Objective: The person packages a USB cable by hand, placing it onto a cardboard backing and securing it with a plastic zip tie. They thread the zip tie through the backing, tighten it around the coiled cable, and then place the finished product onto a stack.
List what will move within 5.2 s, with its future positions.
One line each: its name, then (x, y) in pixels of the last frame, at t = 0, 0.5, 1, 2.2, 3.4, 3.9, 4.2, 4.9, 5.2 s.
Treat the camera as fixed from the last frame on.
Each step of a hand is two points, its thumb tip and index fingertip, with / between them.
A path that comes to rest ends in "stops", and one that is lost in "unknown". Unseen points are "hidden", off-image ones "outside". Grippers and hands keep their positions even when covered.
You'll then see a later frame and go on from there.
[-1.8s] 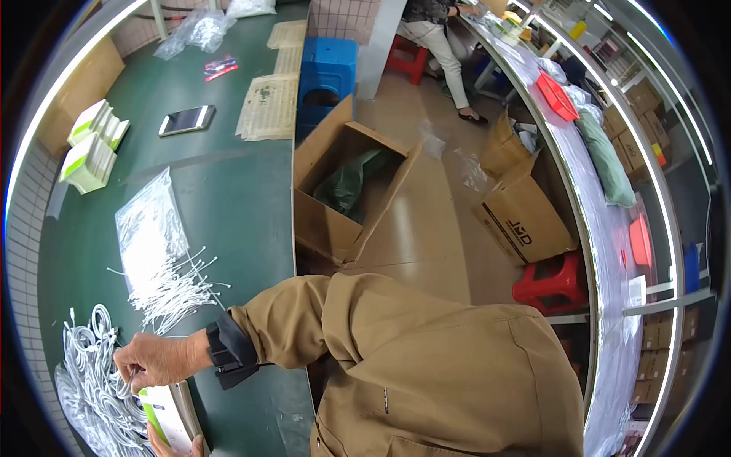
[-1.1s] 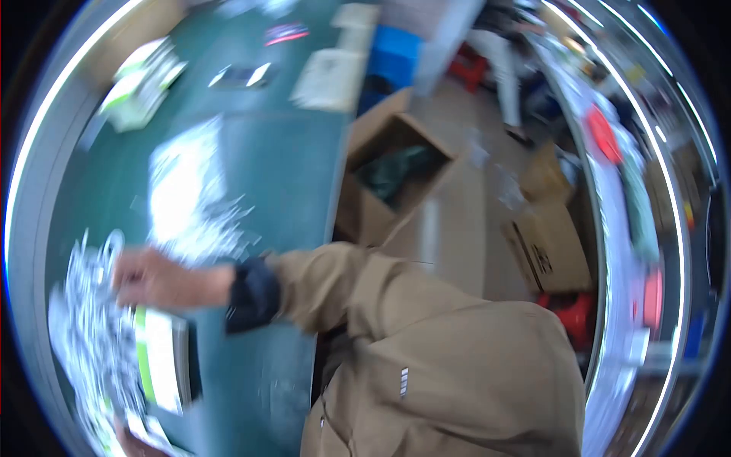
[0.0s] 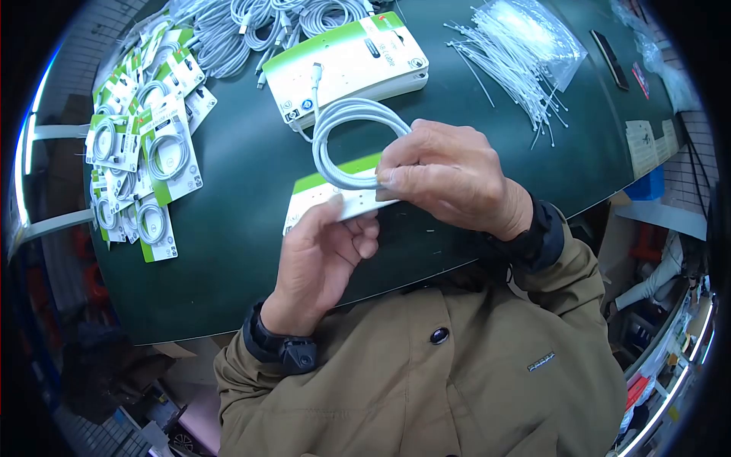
coiled white USB cable: (360, 143) (344, 143) (333, 160) (355, 169) (281, 121) (280, 119) (281, 115) (428, 245) (445, 252)
green and white backing card: (340, 192) (333, 166) (339, 176) (354, 183) (306, 121) (304, 120) (302, 117) (411, 213) (413, 220)
white plastic zip tie: (476, 78) (476, 78) (476, 78) (476, 78) (441, 75) (438, 84) (441, 79) (445, 62) (421, 71)
left hand: (335, 195)/(360, 183) (343, 187)/(360, 164) (331, 167)/(340, 153) (347, 169)/(347, 158) (274, 124)/(260, 111) (274, 124)/(264, 113) (277, 120)/(263, 109) (387, 230)/(396, 190) (386, 234)/(403, 194)
right hand: (393, 190)/(394, 181) (373, 182)/(372, 169) (356, 203)/(358, 184) (380, 209)/(375, 196) (457, 87)/(467, 86) (450, 91)/(458, 88) (453, 86)/(462, 82) (429, 73)/(421, 69) (421, 90)/(422, 89)

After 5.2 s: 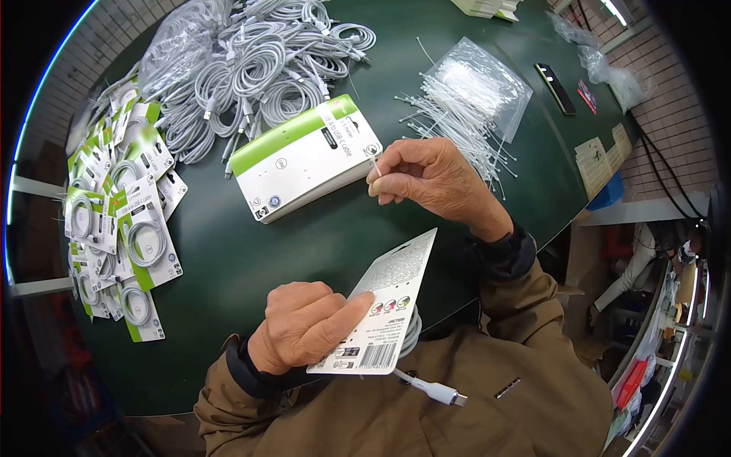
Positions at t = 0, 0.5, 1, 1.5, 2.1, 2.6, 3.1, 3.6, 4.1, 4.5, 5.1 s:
coiled white USB cable: (411, 331) (450, 406) (456, 415) (455, 416) (456, 411) (327, 265) (268, 206) (284, 203) (286, 202) (291, 203) (297, 198)
green and white backing card: (382, 308) (391, 322) (397, 339) (399, 344) (398, 343) (295, 245) (287, 202) (298, 202) (299, 205) (303, 205) (290, 194)
white plastic zip tie: (376, 167) (390, 213) (433, 260) (427, 294) (411, 304) (386, 231) hidden hidden hidden hidden hidden
left hand: (360, 320)/(371, 292) (354, 336)/(380, 313) (362, 347)/(386, 326) (363, 348)/(387, 328) (373, 342)/(382, 322) (310, 268)/(290, 249) (262, 210)/(254, 201) (283, 206)/(269, 195) (286, 209)/(273, 193) (292, 213)/(278, 196) (293, 216)/(297, 207)
right hand: (377, 187)/(378, 184) (384, 213)/(377, 207) (390, 272)/(384, 267) (387, 301)/(387, 299) (382, 314)/(387, 308) (410, 173)/(412, 128) (331, 263)/(319, 253) (333, 238)/(332, 230) (325, 254)/(322, 254) (320, 259)/(325, 250) (318, 255)/(312, 259)

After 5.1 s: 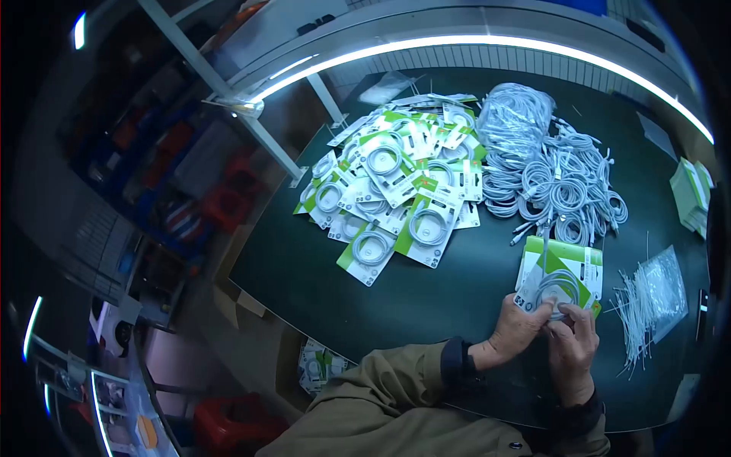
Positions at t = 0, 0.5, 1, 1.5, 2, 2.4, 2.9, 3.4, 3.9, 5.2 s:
coiled white USB cable: (559, 291) (556, 275) (559, 279) (568, 270) (563, 268) (556, 274) (556, 274) (552, 273) (551, 274) (560, 281)
green and white backing card: (557, 287) (555, 271) (556, 274) (562, 263) (556, 262) (557, 271) (558, 274) (556, 274) (554, 273) (560, 285)
left hand: (552, 298)/(552, 296) (549, 291)/(550, 282) (550, 291)/(553, 288) (557, 278)/(560, 273) (548, 274)/(549, 274) (547, 281)/(543, 260) (551, 276)/(548, 276) (549, 279)/(547, 274) (545, 280)/(541, 265) (555, 288)/(555, 280)
right hand: (552, 327)/(554, 325) (545, 311)/(549, 313) (548, 309)/(550, 312) (554, 303)/(556, 305) (542, 304)/(545, 306) (548, 321)/(555, 311) (542, 329)/(552, 323) (537, 333)/(547, 326) (538, 330)/(546, 321) (559, 310)/(561, 296)

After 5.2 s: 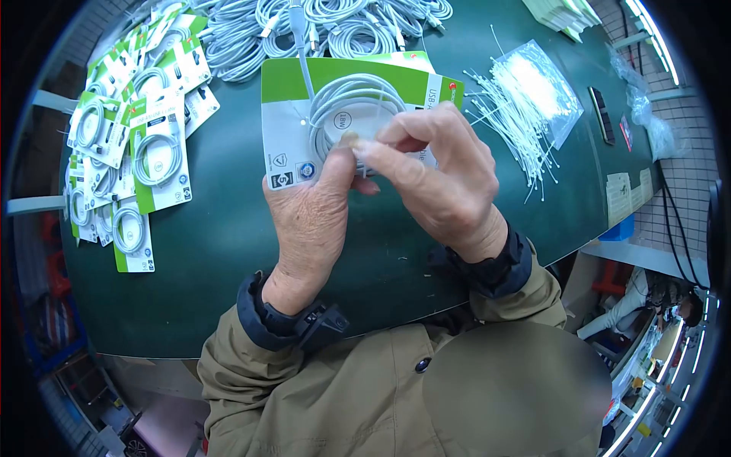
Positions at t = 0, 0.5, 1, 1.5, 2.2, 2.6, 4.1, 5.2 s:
coiled white USB cable: (356, 118) (348, 117) (344, 118) (345, 118) (372, 129) (350, 124) (394, 162) (401, 160)
green and white backing card: (360, 123) (350, 115) (347, 113) (346, 114) (367, 128) (354, 118) (407, 150) (402, 152)
white plastic zip tie: hidden (359, 172) (363, 180) (364, 184) (377, 177) (363, 166) (385, 201) (389, 193)
left hand: (350, 134)/(347, 119) (340, 139)/(315, 104) (339, 135)/(318, 104) (341, 136)/(320, 104) (364, 153)/(363, 142) (339, 128)/(333, 111) (383, 166)/(379, 133) (402, 209)/(389, 153)
right hand: (380, 166)/(363, 146) (383, 196)/(366, 175) (388, 185)/(377, 169) (381, 180)/(377, 163) (404, 167)/(392, 160) (433, 120)/(431, 103) (433, 193)/(420, 181) (429, 177)/(411, 158)

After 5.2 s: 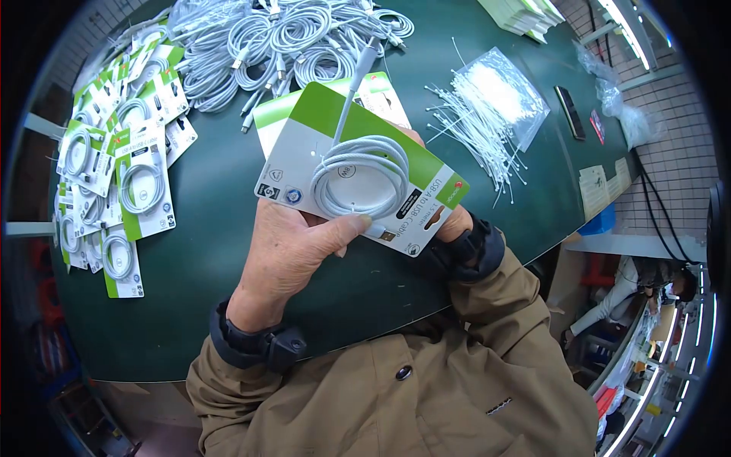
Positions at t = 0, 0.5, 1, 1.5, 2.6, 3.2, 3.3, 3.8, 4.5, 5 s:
coiled white USB cable: (360, 178) (347, 172) (359, 163) (358, 172) (337, 188) (320, 168) (315, 180) (334, 213) (334, 208) (340, 213)
green and white backing card: (361, 171) (359, 163) (369, 164) (373, 170) (351, 176) (332, 161) (328, 174) (359, 200) (331, 190) (331, 197)
white plastic zip tie: (353, 210) (345, 201) (350, 200) (355, 202) (364, 163) hidden hidden hidden (322, 177) (323, 184)
left hand: (363, 224)/(350, 173) (352, 212)/(346, 168) (366, 218)/(358, 171) (365, 218)/(358, 180) (342, 190)/(329, 164) (282, 204)/(226, 164) (276, 213)/(198, 153) (302, 216)/(314, 166) (311, 216)/(317, 189) (309, 214)/(312, 208)
right hand: (390, 192)/(373, 175) (357, 184)/(365, 147) (352, 188)/(349, 139) (352, 172)/(365, 147) (376, 153)/(376, 158) (382, 146)/(375, 125) (379, 153)/(370, 133) (361, 193)/(355, 169) (352, 193)/(361, 183) (355, 201)/(362, 193)

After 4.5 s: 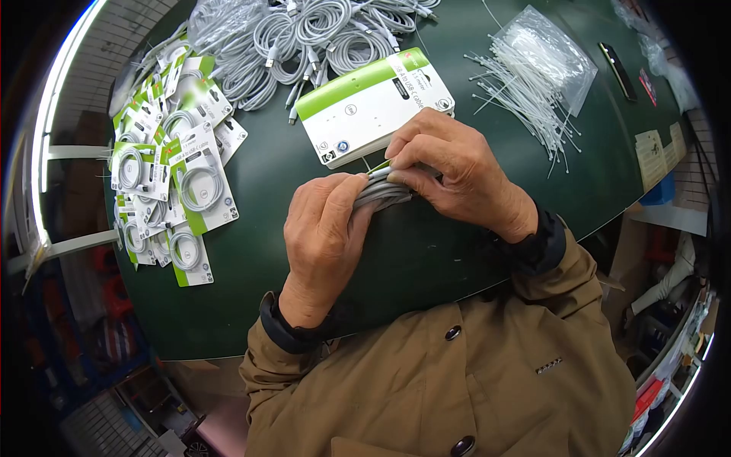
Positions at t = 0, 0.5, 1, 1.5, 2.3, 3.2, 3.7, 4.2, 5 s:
coiled white USB cable: (382, 192) (388, 196) (387, 202) (392, 207) (415, 222) (449, 210) hidden hidden (478, 288)
green and white backing card: (377, 175) (379, 180) (377, 186) (397, 187) (423, 207) (460, 204) hidden hidden (492, 277)
white plastic zip tie: (367, 163) (369, 170) (367, 173) (373, 179) hidden hidden hidden hidden hidden
left hand: (362, 200)/(363, 176) (360, 197)/(360, 194) (362, 200)/(363, 197) (359, 207)/(361, 206) (393, 230)/(380, 231) (436, 197)/(426, 192) unknown
right hand: (398, 175)/(403, 166) (402, 182)/(407, 175) (406, 186)/(411, 179) (420, 185)/(418, 168) (510, 90)/(513, 87) (495, 67)/(503, 61) unknown

